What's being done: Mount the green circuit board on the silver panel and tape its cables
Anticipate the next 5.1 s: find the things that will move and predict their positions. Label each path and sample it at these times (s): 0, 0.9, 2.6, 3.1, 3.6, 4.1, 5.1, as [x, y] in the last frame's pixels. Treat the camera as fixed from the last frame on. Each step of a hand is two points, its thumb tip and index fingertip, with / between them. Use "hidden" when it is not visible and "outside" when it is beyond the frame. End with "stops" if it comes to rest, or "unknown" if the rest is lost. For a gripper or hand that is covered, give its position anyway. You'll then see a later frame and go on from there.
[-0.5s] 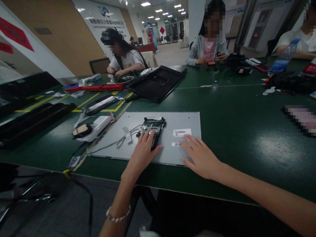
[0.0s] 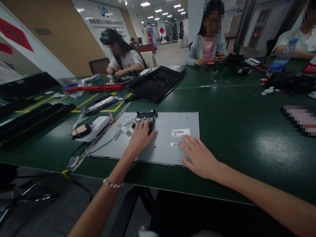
silver panel: [152, 137] [152, 137] [152, 137] [162, 138] [170, 139] [185, 140] [200, 142]
left hand: [155, 131]/[149, 120] [146, 111]/[149, 106] [127, 117]/[121, 113] unknown
right hand: [180, 160]/[178, 143] [180, 159]/[178, 143] [182, 160]/[180, 144] [194, 143]/[191, 130] [213, 117]/[211, 112] [235, 117]/[231, 111] [253, 118]/[252, 112]

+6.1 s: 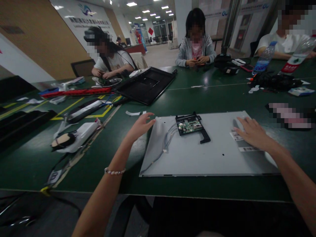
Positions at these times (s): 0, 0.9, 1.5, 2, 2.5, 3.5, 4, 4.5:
green circuit board in black bracket: [189, 126] [204, 135] [206, 137] stops
short white tape piece: [144, 112] [144, 112] [144, 112] [145, 113] [169, 107] [206, 125] stops
left hand: [158, 121]/[157, 115] [197, 148]/[198, 121] [196, 148]/[196, 120] [144, 116]/[146, 115] [169, 109]/[171, 111] [206, 124]/[206, 127] [191, 109]/[192, 110] unknown

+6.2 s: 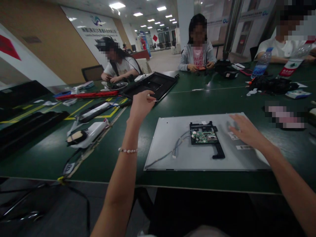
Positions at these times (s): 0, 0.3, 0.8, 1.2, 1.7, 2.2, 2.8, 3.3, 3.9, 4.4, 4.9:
silver panel: [209, 140] [209, 140] [209, 140] [209, 140] [209, 140] [209, 140] [209, 140] [209, 140] [198, 141] [169, 140] [158, 138]
long white tape strip: [150, 97] [160, 111] [180, 138] [180, 133] [180, 139] [181, 141] stops
gray cable bundle: [177, 145] [177, 145] [182, 141] [178, 144] [183, 139] [185, 137] [186, 136] [177, 146] stops
left hand: [153, 104]/[155, 95] [179, 140]/[181, 127] [184, 152]/[186, 139] [168, 150]/[171, 141] [179, 149]/[184, 140] [181, 146]/[183, 142] [184, 146]/[182, 138] [151, 147]/[146, 139] [149, 150]/[139, 140] [146, 151]/[134, 142] [148, 151]/[134, 142]

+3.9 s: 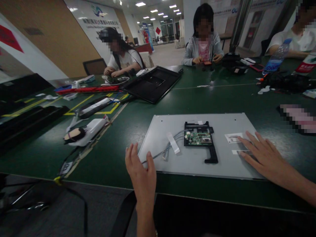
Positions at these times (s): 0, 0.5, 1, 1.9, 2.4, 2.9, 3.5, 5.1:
silver panel: [204, 144] [173, 142] [160, 139] [153, 136] [153, 136] [153, 136] [153, 136] [158, 138]
green circuit board in black bracket: [198, 137] [198, 137] [198, 137] [145, 121] stops
long white tape strip: [173, 143] [173, 143] [173, 143] [173, 143] [148, 125] [127, 110] [144, 106] [144, 106]
left hand: [150, 153]/[139, 143] [147, 155]/[134, 144] [149, 155]/[134, 144] [155, 133]/[152, 121] [139, 131]/[135, 122] [125, 112]/[125, 109] unknown
right hand: [242, 156]/[239, 140] [215, 180]/[202, 149] [190, 172]/[185, 144] [179, 168]/[178, 143] [179, 168]/[178, 142] unknown

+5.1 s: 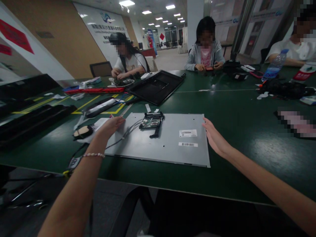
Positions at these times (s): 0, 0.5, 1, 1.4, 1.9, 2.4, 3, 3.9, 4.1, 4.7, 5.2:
silver panel: [161, 137] [174, 143] [198, 145] [209, 144] [218, 145] stops
green circuit board in black bracket: [151, 122] [151, 122] [151, 122] [151, 122] [151, 122] [198, 128] [212, 140] stops
left hand: [121, 117]/[124, 118] [127, 119]/[130, 118] [144, 122]/[147, 120] [157, 125]/[158, 122] [171, 134]/[167, 123] [192, 139]/[191, 115] [207, 154]/[207, 124] [206, 156]/[206, 123] [190, 136]/[190, 116] [158, 111]/[158, 112] [154, 111]/[158, 110]
right hand: [205, 124]/[203, 115] [231, 128]/[224, 120] [268, 126]/[252, 121] [278, 126]/[265, 121] [256, 136]/[255, 126] [229, 135]/[227, 125] stops

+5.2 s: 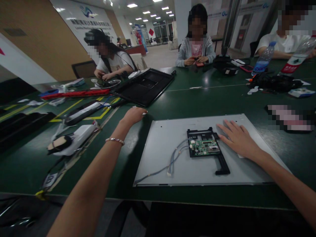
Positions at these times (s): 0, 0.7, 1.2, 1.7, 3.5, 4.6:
short white tape piece: [145, 113] [198, 120] hidden hidden [204, 127] [204, 127]
left hand: [142, 115]/[146, 113] [193, 124]/[195, 122] [205, 130]/[205, 132] [206, 131]/[205, 133] [143, 114]/[143, 113] unknown

